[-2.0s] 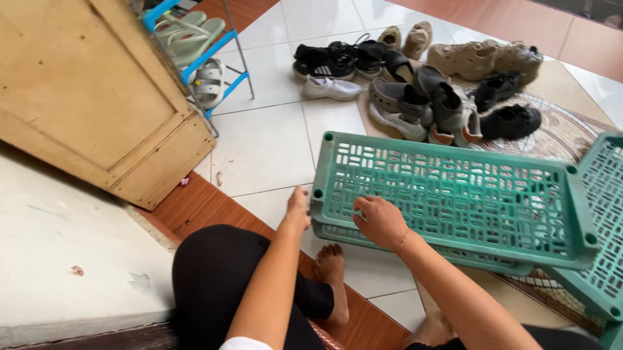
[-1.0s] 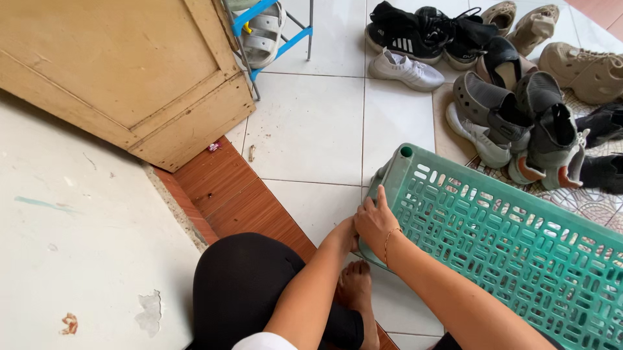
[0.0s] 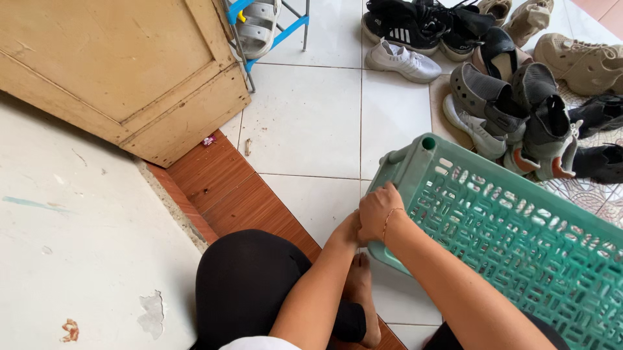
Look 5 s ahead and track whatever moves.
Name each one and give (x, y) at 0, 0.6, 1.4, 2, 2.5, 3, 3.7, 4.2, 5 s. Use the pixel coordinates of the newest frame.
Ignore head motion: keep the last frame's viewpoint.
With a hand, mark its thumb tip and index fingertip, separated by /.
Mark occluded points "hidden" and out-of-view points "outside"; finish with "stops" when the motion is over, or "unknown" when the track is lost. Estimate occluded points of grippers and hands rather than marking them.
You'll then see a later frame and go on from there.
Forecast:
green plastic two-tier shoe rack: (526, 258) (521, 264) (513, 246) (509, 238) (505, 233) (502, 227) (497, 234) (528, 266) (515, 261)
left hand: (379, 213)/(386, 213) (376, 219)/(382, 221) (363, 209)/(366, 204) (371, 210)/(372, 211) (382, 170)/(373, 145) (396, 166)/(393, 167) (391, 161)/(389, 157) (367, 173)/(353, 160) (372, 238)/(373, 236)
right hand: (365, 230)/(376, 217) (364, 238)/(370, 238) (364, 252)/(365, 228) (366, 246)/(363, 222) (397, 140)/(410, 122) (389, 165)/(395, 163) (377, 160)/(378, 139) (365, 274)/(358, 243) (365, 268)/(369, 245)

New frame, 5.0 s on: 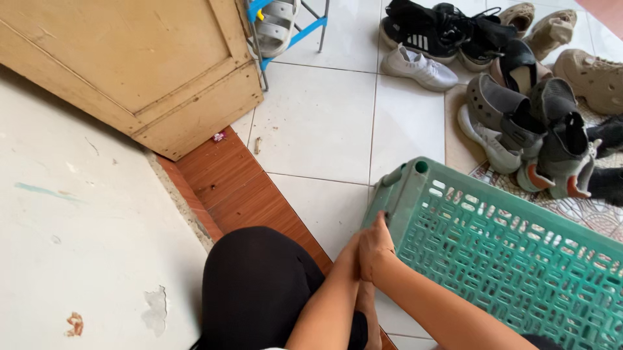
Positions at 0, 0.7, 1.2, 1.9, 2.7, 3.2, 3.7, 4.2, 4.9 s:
green plastic two-tier shoe rack: (526, 272) (500, 251) (495, 250) (491, 245) (559, 272) (538, 270) (519, 271) (522, 262) (414, 186)
left hand: (380, 240)/(381, 239) (384, 233)/(387, 234) (384, 230)/(386, 232) (386, 226)/(388, 231) (396, 229)/(403, 228) (390, 231)/(409, 230) (468, 318)/(470, 320) outside outside/(533, 335)
right hand: (372, 270)/(377, 248) (369, 254)/(375, 227) (367, 256)/(375, 227) (368, 255)/(381, 230) (379, 254)/(392, 227) outside outside outside outside

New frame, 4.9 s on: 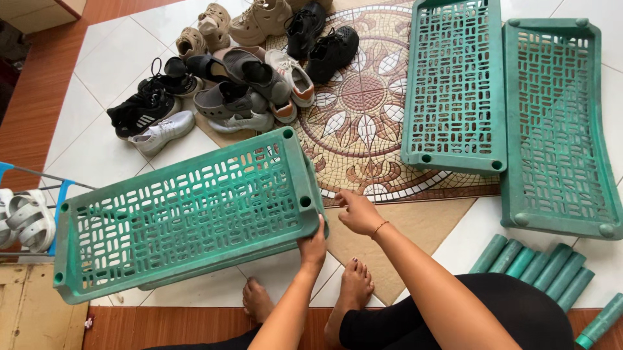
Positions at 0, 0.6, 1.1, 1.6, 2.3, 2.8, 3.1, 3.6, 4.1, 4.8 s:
green plastic two-tier shoe rack: (190, 216) (190, 217) (191, 220) (184, 225) (182, 221) (175, 222) (179, 220) (177, 218) (178, 233) (173, 240)
left hand: (323, 219)/(317, 214) (332, 262)/(331, 238) (333, 212)/(316, 208) (320, 216)/(314, 210) (314, 237)/(313, 206) (316, 228)/(310, 204) (317, 229)/(310, 201) (332, 207)/(325, 191) (306, 148)/(292, 144) (299, 161)/(286, 157)
right hand: (339, 214)/(337, 199) (306, 224)/(308, 218) (302, 226)/(303, 206) (301, 225)/(302, 205) (300, 223)/(303, 203) (299, 222)/(303, 201) (298, 223)/(304, 199) (327, 196)/(328, 189) (294, 165)/(289, 155) (286, 174)/(288, 167)

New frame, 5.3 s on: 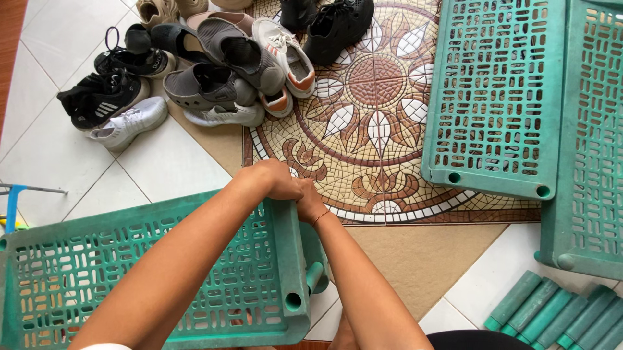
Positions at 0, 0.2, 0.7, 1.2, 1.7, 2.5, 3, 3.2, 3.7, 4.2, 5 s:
green plastic two-tier shoe rack: (151, 277) (149, 280) (150, 264) (150, 250) (166, 248) (173, 244) (170, 248) (169, 251) (171, 249) (188, 236) (161, 255)
left hand: (295, 194)/(279, 186) (296, 195)/(280, 187) (315, 180)/(297, 141) outside (307, 319)/(257, 280) (296, 306)/(282, 289) (304, 293)/(297, 288) (302, 295)/(297, 288) (300, 291)/(297, 286) (307, 301)/(296, 295) (299, 298)/(296, 289)
right hand: (281, 200)/(283, 189) (282, 200)/(283, 190) (302, 175)/(295, 180) (286, 204)/(288, 201) (291, 236)/(290, 237) (290, 244)/(306, 226) (292, 246)/(304, 241) (292, 247)/(299, 240) (333, 231)/(301, 227) (324, 220)/(318, 217) (264, 244)/(283, 235)

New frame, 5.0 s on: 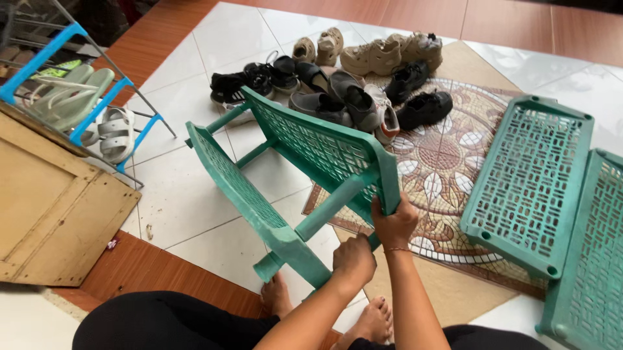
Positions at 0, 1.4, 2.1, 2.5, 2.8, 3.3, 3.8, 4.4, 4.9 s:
green plastic two-tier shoe rack: (297, 180) (290, 181) (293, 183) (294, 182) (288, 185) (282, 189) (264, 178) (265, 190) (267, 170)
left hand: (366, 254)/(364, 248) (368, 250)/(362, 245) (365, 250)/(363, 238) (362, 254)/(358, 249) (359, 254)/(355, 249) (360, 254)/(355, 249) (373, 214)/(361, 210) (424, 271)/(421, 245) (362, 190)/(356, 158)
right hand: (375, 197)/(390, 197) (389, 219)/(385, 202) (404, 201)/(377, 208) (369, 195)/(383, 190) (370, 192)/(381, 194) (362, 195)/(376, 196) (386, 186)/(361, 188) (381, 185)/(359, 189) (383, 183)/(368, 188)

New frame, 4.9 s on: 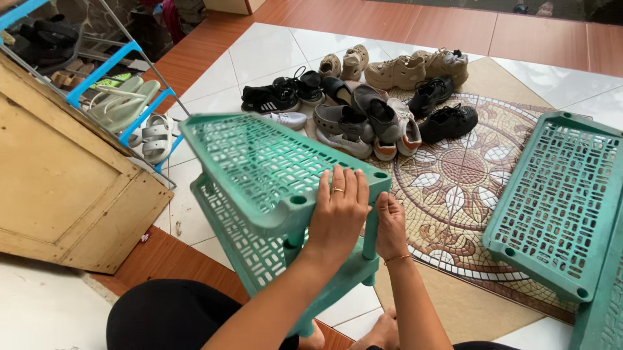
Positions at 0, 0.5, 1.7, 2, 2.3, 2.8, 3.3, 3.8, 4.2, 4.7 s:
green plastic two-tier shoe rack: (273, 180) (275, 179) (269, 193) (269, 196) (283, 201) (272, 197) (278, 199) (287, 183) (289, 193) (303, 196)
left hand: (360, 201)/(354, 171) (355, 195)/(347, 175) (357, 222)/(352, 213) (351, 243)/(344, 220) (241, 240)/(224, 234) (300, 226)/(295, 220) (335, 267)/(334, 265) (424, 194)/(414, 176) (419, 206)/(404, 196) (414, 210)/(389, 204)
right hand: (384, 195)/(370, 200) (384, 191)/(370, 199) (365, 220)/(365, 207) (372, 223)/(371, 215) (382, 221)/(385, 223) (362, 221)/(372, 222) (381, 201)/(400, 197) (407, 225)/(408, 217) (402, 205)/(394, 206) (384, 213)/(386, 210)

